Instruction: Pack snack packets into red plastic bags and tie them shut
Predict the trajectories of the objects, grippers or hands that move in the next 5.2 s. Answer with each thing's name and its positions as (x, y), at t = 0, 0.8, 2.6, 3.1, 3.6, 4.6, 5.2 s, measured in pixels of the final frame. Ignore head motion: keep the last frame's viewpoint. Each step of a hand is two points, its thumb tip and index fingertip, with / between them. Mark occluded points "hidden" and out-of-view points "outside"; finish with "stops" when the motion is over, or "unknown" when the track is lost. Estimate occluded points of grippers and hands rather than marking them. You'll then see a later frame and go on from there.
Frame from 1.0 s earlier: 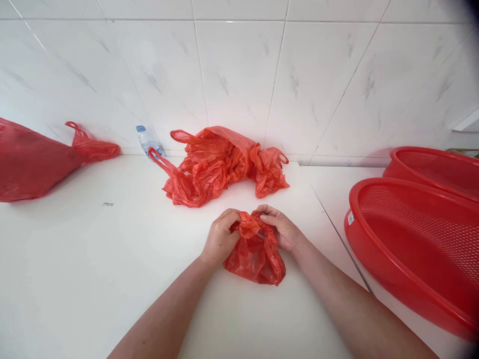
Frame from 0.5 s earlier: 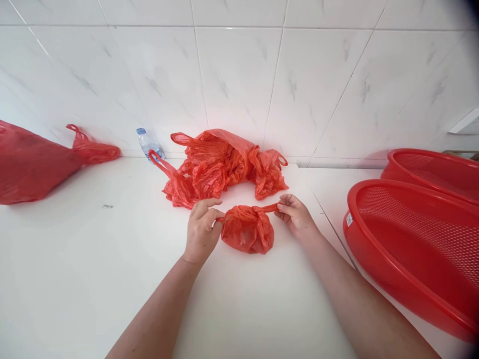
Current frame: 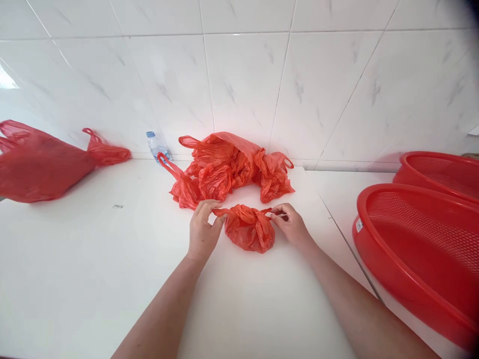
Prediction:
small filled red plastic bag: (249, 228) (228, 231) hidden hidden hidden hidden hidden
red plastic bag with loop handles: hidden hidden (264, 196) (253, 192) (242, 219) (258, 210) (250, 210)
left hand: (223, 214)/(223, 208) (228, 218)/(230, 217) unknown
right hand: (273, 215)/(272, 214) (267, 211)/(268, 196) (271, 215)/(268, 198) (266, 225)/(251, 205) (269, 201)/(274, 186) (288, 200)/(285, 196) (284, 196)/(280, 209)

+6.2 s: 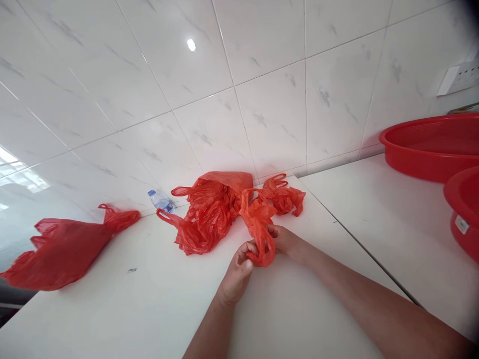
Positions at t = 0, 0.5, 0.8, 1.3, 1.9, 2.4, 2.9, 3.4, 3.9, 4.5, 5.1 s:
red plastic bag with loop handles: (259, 229) (261, 241) (249, 239) (257, 238) (255, 243) (257, 248) (240, 254) (266, 273) (260, 278) (268, 269) (275, 258)
left hand: (251, 259)/(258, 255) (262, 258)/(255, 238) (233, 242)/(231, 235) (229, 246)/(223, 223) (228, 243)/(229, 246) (214, 254)/(213, 259) (243, 285)/(259, 286) (231, 303)/(235, 289) (228, 331)/(235, 323) (247, 274)/(244, 249) (235, 266)/(236, 253)
right hand: (260, 243)/(259, 239) (255, 252)/(257, 247) (267, 238)/(266, 235) (277, 221)/(276, 217) (287, 206)/(289, 196) (288, 255)/(284, 253) (284, 286)/(281, 297) (321, 248)/(316, 236) (274, 275)/(262, 257) (285, 282)/(267, 261) (288, 207)/(296, 194)

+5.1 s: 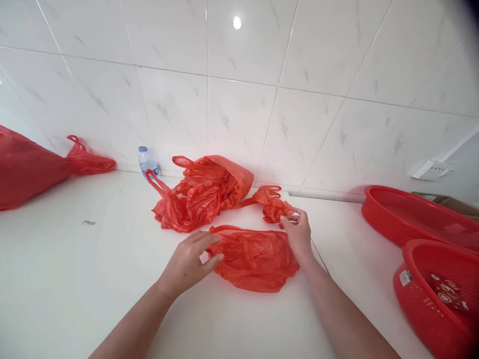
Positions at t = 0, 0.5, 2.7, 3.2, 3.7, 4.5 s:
red plastic bag with loop handles: (252, 258) (244, 257) (237, 259) stops
crumpled empty red plastic bag: (274, 204) (273, 200) (298, 218) (212, 217) (136, 215) (136, 215)
flat empty red plastic bag: hidden hidden (285, 187) (281, 213) (274, 213) (267, 208)
left hand: (220, 254)/(223, 242) (229, 266)/(225, 255) (316, 215)/(307, 203) unknown

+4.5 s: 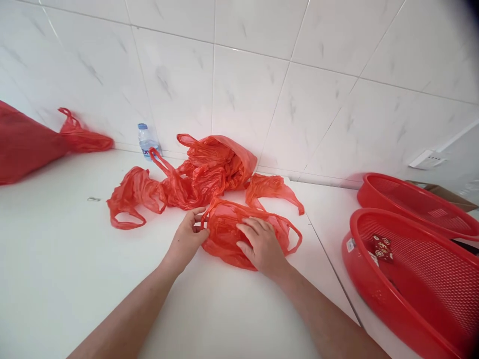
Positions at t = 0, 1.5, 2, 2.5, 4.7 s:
red plastic bag with loop handles: (241, 234) (242, 238) (242, 237) (248, 239) (253, 241)
handful of snack packets: (381, 248) hidden (372, 252) (389, 229) (235, 233)
dark red snack packet: (396, 290) (396, 290) (396, 290) (396, 290) (378, 233)

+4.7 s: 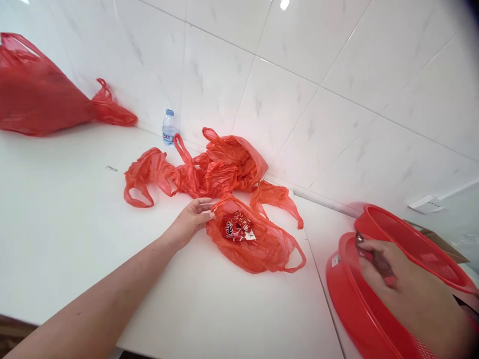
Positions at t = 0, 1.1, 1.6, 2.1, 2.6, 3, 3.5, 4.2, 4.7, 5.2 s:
red plastic bag with loop handles: (252, 240) (257, 236) (266, 234) (252, 255) (257, 224) (243, 241) (248, 243) (254, 244) stops
left hand: (217, 213)/(213, 202) (224, 193)/(219, 172) (249, 156)/(253, 116) (211, 247)/(213, 206) (233, 192)/(236, 195) (235, 205)/(231, 214) (243, 227)/(243, 209) (241, 218)/(238, 225) (242, 213)/(234, 224) (250, 219)/(242, 228)
right hand: (360, 261)/(361, 252) (311, 242)/(306, 243) (372, 232)/(364, 228) (287, 275)/(290, 224) (293, 206)/(293, 205) (253, 220)/(249, 223) (249, 219)/(247, 220) (268, 216)/(254, 219) (265, 227)/(260, 218) (256, 226)/(254, 213)

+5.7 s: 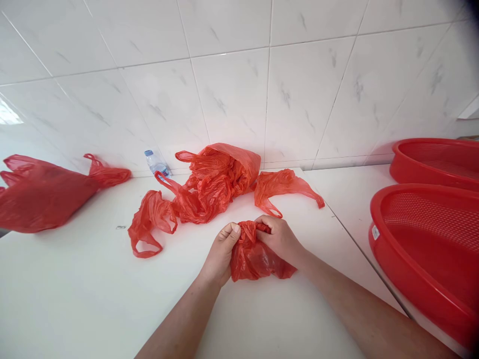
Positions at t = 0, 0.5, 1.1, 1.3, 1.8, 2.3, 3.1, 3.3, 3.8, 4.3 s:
red plastic bag with loop handles: (258, 254) (261, 254) (262, 255) (265, 256) (268, 256) (267, 258) (261, 242) (259, 242) (232, 231) (71, 279)
crumpled empty red plastic bag: (153, 220) (153, 220) (153, 220) (153, 220) (153, 220) (153, 220) (153, 220) (153, 220) (153, 220) (119, 214)
left hand: (240, 227)/(239, 240) (240, 226)/(239, 238) (243, 229)/(239, 241) (247, 235)/(244, 244) (249, 240)/(250, 248) (252, 240)/(250, 248) (200, 218)/(204, 220) (225, 226)/(213, 208) (207, 229)/(212, 216) (83, 255)/(66, 257)
right hand: (253, 230)/(254, 231) (266, 220)/(255, 222) (262, 222)/(264, 229) (262, 222)/(269, 230) (271, 222)/(265, 218) (263, 228)/(257, 223) (288, 203)/(290, 210) (287, 204)/(284, 207) (282, 208)/(280, 208) (281, 208)/(279, 208)

